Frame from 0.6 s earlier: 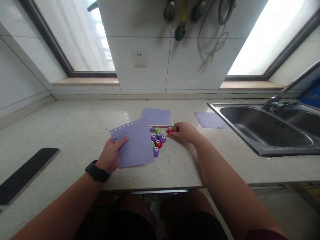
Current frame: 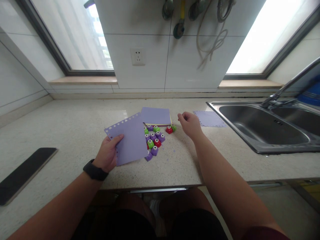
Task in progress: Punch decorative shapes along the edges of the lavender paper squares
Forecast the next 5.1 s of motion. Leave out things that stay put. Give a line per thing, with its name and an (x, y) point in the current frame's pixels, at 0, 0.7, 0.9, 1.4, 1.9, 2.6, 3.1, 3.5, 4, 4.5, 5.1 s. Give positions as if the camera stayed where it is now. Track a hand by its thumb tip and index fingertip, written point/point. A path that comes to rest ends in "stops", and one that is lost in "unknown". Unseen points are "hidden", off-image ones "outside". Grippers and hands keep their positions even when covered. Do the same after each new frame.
lavender paper square with punched edges: (128, 139) (130, 140) (131, 141) (133, 141) (135, 142) (137, 141) (137, 142) stops
purple craft punch: (158, 135) (158, 135) (158, 135) (158, 135) (158, 134) (166, 119) (165, 122) (165, 123) (163, 125) (160, 130) (158, 131)
left hand: (126, 134)/(124, 129) (127, 135)/(125, 129) (127, 135)/(126, 130) (128, 135)/(127, 130) (128, 136)/(129, 132) (129, 135)/(127, 132) (131, 137)/(128, 134) (131, 136)/(127, 133) (131, 136)/(129, 133) stops
right hand: (179, 114)/(181, 122) (162, 138)/(167, 137) (162, 140)/(166, 137) (164, 136)/(162, 132) (159, 135)/(159, 132) (166, 118)/(171, 117) (165, 126)/(165, 118) (165, 128)/(165, 119) (162, 131)/(162, 122) (160, 133)/(158, 126) (156, 136)/(156, 129)

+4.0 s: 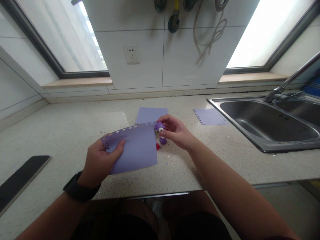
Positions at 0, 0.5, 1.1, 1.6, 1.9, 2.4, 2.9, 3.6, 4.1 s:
purple craft punch: (159, 127) (156, 132) (155, 133) (156, 134) (156, 134) (159, 137) stops
left hand: (125, 141)/(123, 138) (126, 141)/(123, 137) (127, 142)/(125, 139) (128, 144)/(125, 139) (128, 143)/(126, 138) (130, 145)/(128, 141) stops
right hand: (158, 134)/(158, 123) (156, 137)/(154, 128) (153, 139)/(153, 132) (153, 138)/(153, 132) (153, 139)/(154, 133) (154, 143)/(160, 135) stops

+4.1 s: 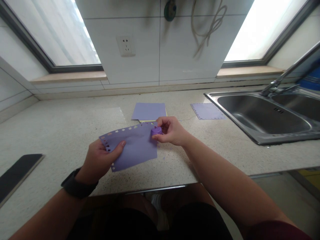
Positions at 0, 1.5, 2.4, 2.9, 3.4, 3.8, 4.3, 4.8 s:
purple craft punch: (157, 132) (159, 126) (159, 126) (159, 128) (159, 128) (159, 128) (159, 126) (165, 125)
left hand: (126, 141)/(125, 139) (121, 137)/(120, 134) (123, 138)/(122, 134) (120, 136)/(120, 133) stops
right hand: (151, 139)/(159, 130) (155, 125)/(158, 127) (157, 124)/(159, 125) (162, 118)/(161, 117) (161, 119)/(159, 119) (169, 111)/(167, 110) (158, 127)/(154, 126) (164, 123)/(165, 123)

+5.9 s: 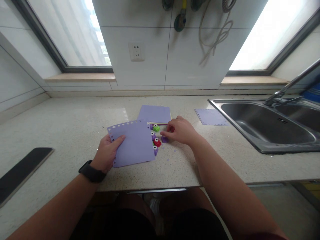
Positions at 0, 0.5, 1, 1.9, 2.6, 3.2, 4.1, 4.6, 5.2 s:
lavender paper square with punched edges: (132, 143) (132, 143) (131, 143) (133, 136) (136, 138) (136, 134) (141, 140) stops
purple craft punch: (165, 138) (165, 132) (169, 116) (170, 119) (170, 125) (167, 119) (165, 120) (163, 121) (159, 129)
left hand: (127, 135)/(126, 132) (126, 135)/(126, 132) (127, 134)/(126, 132) (126, 139)/(127, 129) (130, 140)/(128, 128) (129, 136)/(128, 130) (134, 139)/(131, 132) stops
right hand: (161, 133)/(169, 133) (165, 134)/(164, 132) (167, 117)/(169, 115) (165, 124)/(168, 116) (165, 130)/(172, 125) (164, 120)/(165, 117) (165, 117)/(163, 120) (163, 120)/(162, 121) (157, 131)/(158, 128)

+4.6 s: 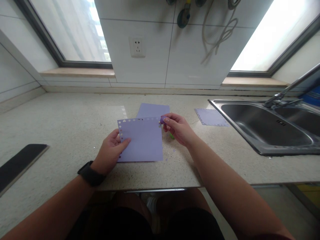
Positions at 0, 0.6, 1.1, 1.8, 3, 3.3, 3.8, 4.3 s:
purple craft punch: (163, 120) (159, 128) (159, 129) stops
right hand: (163, 119)/(162, 120) (157, 130)/(158, 128) (157, 132)/(157, 130) (156, 134)/(158, 132) (156, 134)/(160, 131) stops

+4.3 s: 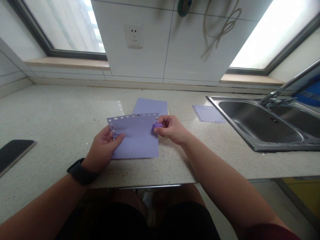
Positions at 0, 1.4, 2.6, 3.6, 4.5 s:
lavender paper square with punched edges: (135, 137) (132, 132) (132, 131) (141, 112) (133, 125)
purple craft punch: (158, 127) (164, 118) hidden hidden hidden
left hand: (128, 133)/(125, 126) (124, 131)/(121, 123) (118, 127)/(116, 125) (119, 128)/(123, 128) (124, 131)/(127, 130)
right hand: (153, 131)/(159, 127) (159, 120)/(161, 121) (161, 117)/(160, 124) (159, 116)/(161, 119) (159, 118)/(159, 122)

